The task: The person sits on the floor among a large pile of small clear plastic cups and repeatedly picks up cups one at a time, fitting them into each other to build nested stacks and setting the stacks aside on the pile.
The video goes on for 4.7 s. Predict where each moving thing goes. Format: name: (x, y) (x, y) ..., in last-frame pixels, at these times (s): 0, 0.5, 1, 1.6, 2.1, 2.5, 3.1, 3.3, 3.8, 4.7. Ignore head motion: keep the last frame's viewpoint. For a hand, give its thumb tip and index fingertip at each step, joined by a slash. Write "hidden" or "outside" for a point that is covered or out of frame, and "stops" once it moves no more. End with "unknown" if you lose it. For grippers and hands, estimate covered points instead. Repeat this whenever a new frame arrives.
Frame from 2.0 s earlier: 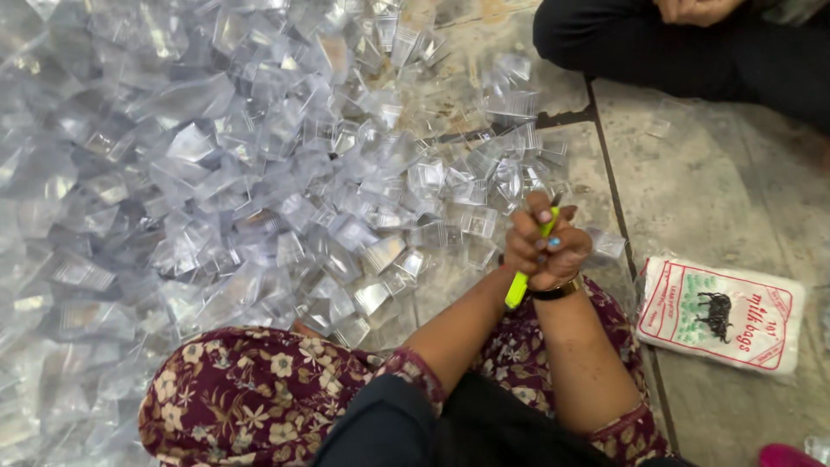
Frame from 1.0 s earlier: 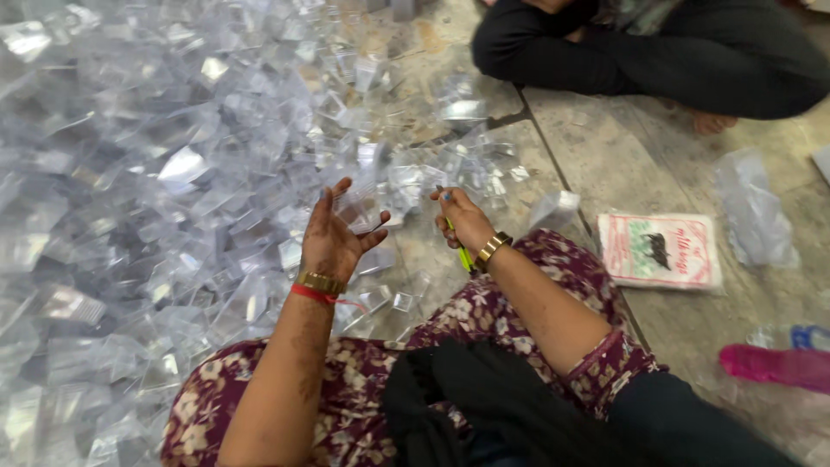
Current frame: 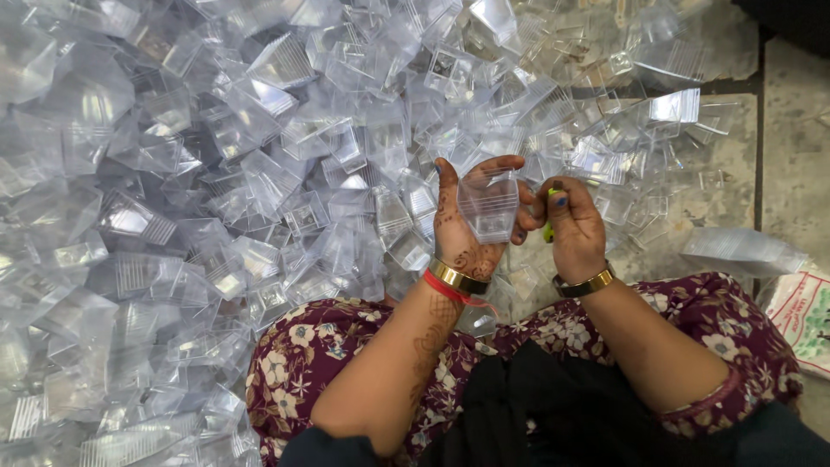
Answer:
neon yellow-green utility knife: (551, 214) (564, 220) (578, 250) (572, 224) (563, 227) (564, 234) (561, 236) (557, 253) (557, 238) (562, 247)
clear square plastic cup: (489, 205) (512, 222) (532, 226) (535, 237) (539, 247) (541, 252) (538, 253) (532, 243) (536, 251) (523, 224)
left hand: (429, 162)/(518, 162) (455, 179)/(528, 181) (504, 211)/(533, 193) (528, 221)/(536, 208) (536, 226)/(545, 217) (541, 234)/(545, 221) (535, 234)/(538, 218) (533, 230)/(534, 211) (537, 234)/(536, 215) (545, 251)/(504, 187)
right hand: (558, 195)/(542, 196) (573, 226)/(558, 202) (529, 263)/(565, 201) (570, 269)/(560, 216) (542, 293)/(555, 215) (533, 292)/(556, 220) (535, 293)/(556, 227) (529, 284)/(545, 237) (531, 288)/(554, 227) (546, 263)/(544, 245)

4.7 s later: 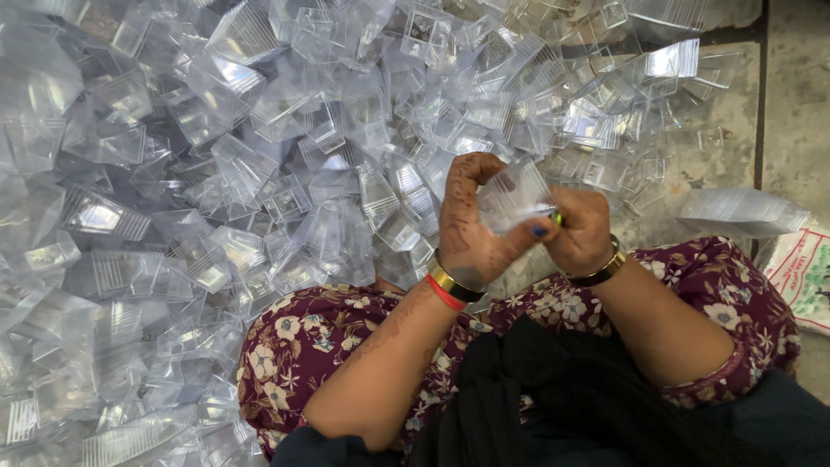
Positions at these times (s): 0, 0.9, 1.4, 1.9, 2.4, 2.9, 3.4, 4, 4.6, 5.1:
neon yellow-green utility knife: (558, 218) (547, 204) (546, 234) (554, 208) (566, 214) (569, 214) (578, 210) (571, 220) (584, 193) (595, 190)
clear square plastic cup: (516, 197) (524, 223) (517, 223) (516, 211) (530, 218) (537, 217) (543, 219) (568, 232) (579, 228) (557, 196)
left hand: (539, 224)/(495, 159) (505, 179)/(521, 188) (504, 183)/(511, 196) (545, 245)/(505, 169) (568, 265)/(534, 174) (569, 265)/(544, 178) (566, 254)/(549, 177) (533, 221)/(539, 209) (547, 256)/(542, 226) (543, 242)/(540, 214)
right hand: (541, 236)/(540, 217) (531, 270)/(538, 197) (522, 265)/(550, 225) (538, 264)/(537, 178) (545, 258)/(552, 174) (546, 254)/(556, 167) (578, 247)/(558, 168) (609, 198)/(577, 226) (606, 187)/(560, 198) (574, 214)/(545, 161)

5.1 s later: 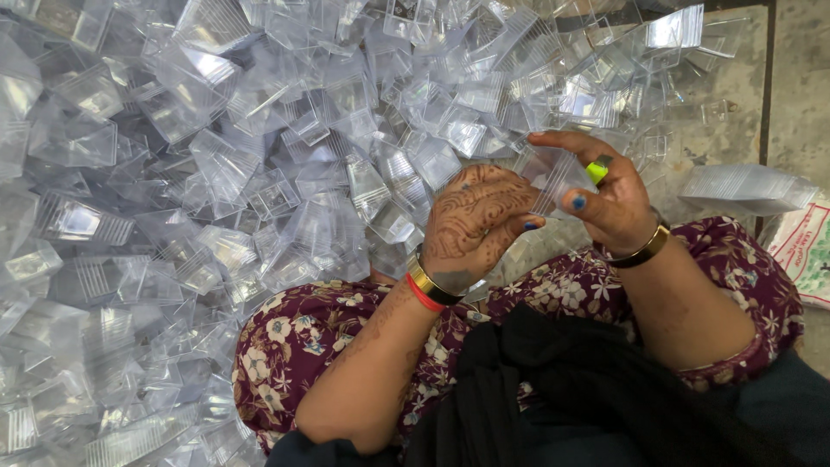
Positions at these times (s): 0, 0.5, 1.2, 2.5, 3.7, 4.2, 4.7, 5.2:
neon yellow-green utility knife: (594, 173) (587, 160) (554, 192) (564, 172) (576, 166) (562, 159) (564, 168) (565, 191)
clear square plastic cup: (554, 180) (546, 171) (518, 163) (519, 179) (552, 191) (538, 145) (532, 174) (557, 178)
left hand: (540, 229)/(536, 201) (520, 203)/(527, 187) (501, 203)/(504, 188) (506, 208)/(518, 205) (528, 222)/(536, 198) (409, 132)/(409, 104) (514, 195)/(521, 170) (536, 215)/(534, 170)
right hand: (572, 199)/(541, 144) (601, 135)/(567, 111) (537, 202)/(541, 173) (561, 174)/(573, 168) (564, 183)/(540, 155) (545, 145)/(534, 106) (531, 192)/(519, 142) (601, 138)/(529, 147)

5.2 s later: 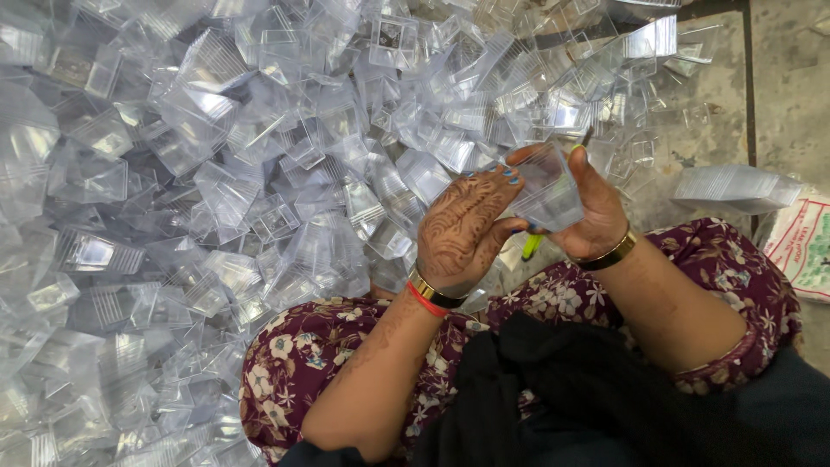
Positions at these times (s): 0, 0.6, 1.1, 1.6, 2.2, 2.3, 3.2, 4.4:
neon yellow-green utility knife: (555, 201) (553, 186) (553, 196) (568, 182) (580, 180) (580, 180) (586, 172) (532, 187)
clear square plastic cup: (545, 189) (531, 187) (541, 185) (533, 181) (534, 181) (533, 181) (523, 181) (490, 219)
left hand: (526, 226)/(520, 184) (519, 217)/(511, 200) (522, 219)/(520, 183) (518, 215)/(512, 183) (502, 212)/(513, 193) (505, 213)/(515, 193) (526, 231)/(494, 153) (496, 244)/(475, 171)
right hand: (585, 148)/(517, 160) (572, 172)/(524, 149) (570, 145)/(518, 161) (568, 164)/(543, 148) (561, 183)/(545, 152) (559, 185)/(545, 152) (568, 166)/(560, 168) (531, 196)/(520, 183)

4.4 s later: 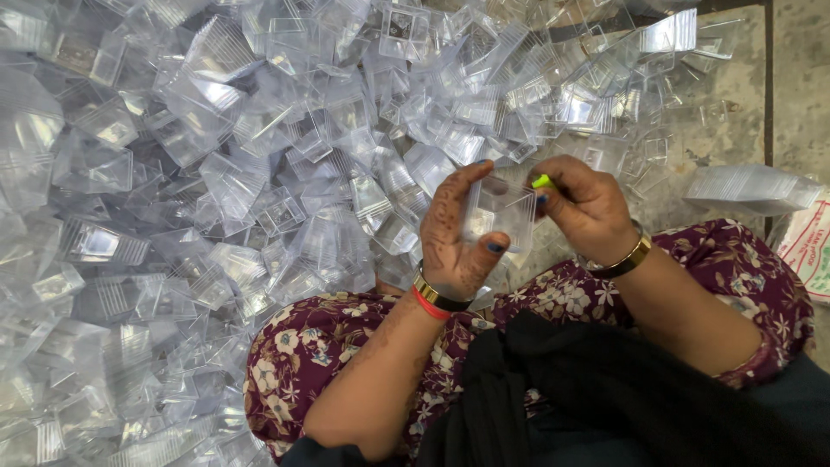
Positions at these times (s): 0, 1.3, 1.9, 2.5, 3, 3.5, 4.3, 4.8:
neon yellow-green utility knife: (542, 183) (550, 206) (546, 217) (559, 192) (562, 166) (574, 159) (555, 150) (572, 165)
clear square plastic cup: (501, 215) (523, 232) (516, 226) (512, 180) (535, 128) (615, 112) (538, 185) (550, 183)
clear square plastic cup: hidden hidden hidden hidden hidden hidden (418, 134) (501, 139)
left hand: (507, 241)/(486, 166) (548, 270)/(507, 194) (549, 262)/(498, 189) (535, 204)/(485, 141) (516, 143)/(501, 105) (472, 175)/(484, 169) (442, 159)/(409, 136) (472, 139)/(469, 133)
right hand: (541, 193)/(530, 179) (535, 277)/(543, 196) (530, 256)/(545, 210) (533, 206)/(550, 193) (527, 144)/(535, 101) (674, 70)/(602, 98) (531, 163)/(516, 136) (563, 149)/(533, 115)

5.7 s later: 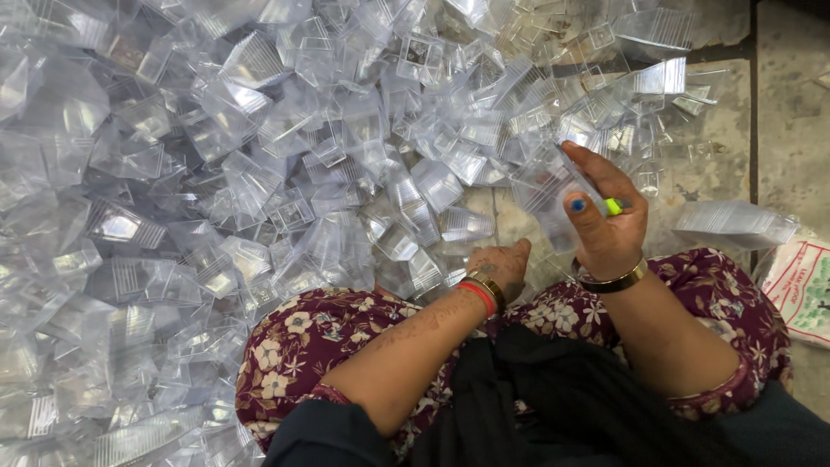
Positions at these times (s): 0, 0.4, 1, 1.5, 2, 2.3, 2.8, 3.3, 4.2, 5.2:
neon yellow-green utility knife: (611, 208) (664, 179) (571, 221) (563, 224) (572, 222) (582, 204) (568, 203) (551, 216) (553, 216) (566, 210)
clear square plastic cup: (565, 214) (606, 192) (542, 221) (540, 220) (539, 226) (550, 224) (542, 226) (529, 232) (531, 228) (543, 223)
clear square plastic cup: (547, 185) (609, 158) hidden hidden hidden hidden hidden hidden hidden hidden
clear plastic cup with black spot: hidden (504, 203) (514, 197) (510, 201) (501, 191) (486, 185) (479, 183) (495, 196) (502, 195) (518, 184)
left hand: (516, 277)/(519, 254) (490, 201)/(502, 177) (499, 206)/(499, 171) (507, 218)/(502, 185) (473, 197)/(481, 180) (462, 194)/(463, 170) (466, 186)/(451, 162) (496, 204)/(478, 172) (482, 200)/(489, 178) (433, 171)/(435, 173)
right hand: (573, 200)/(577, 151) (627, 172)/(618, 127) (521, 219)/(528, 174) (517, 225)/(532, 173) (535, 217)/(530, 183) (563, 194)/(546, 167) (539, 192)/(536, 172) (511, 218)/(507, 185) (515, 219)/(516, 189) (532, 207)/(532, 184)

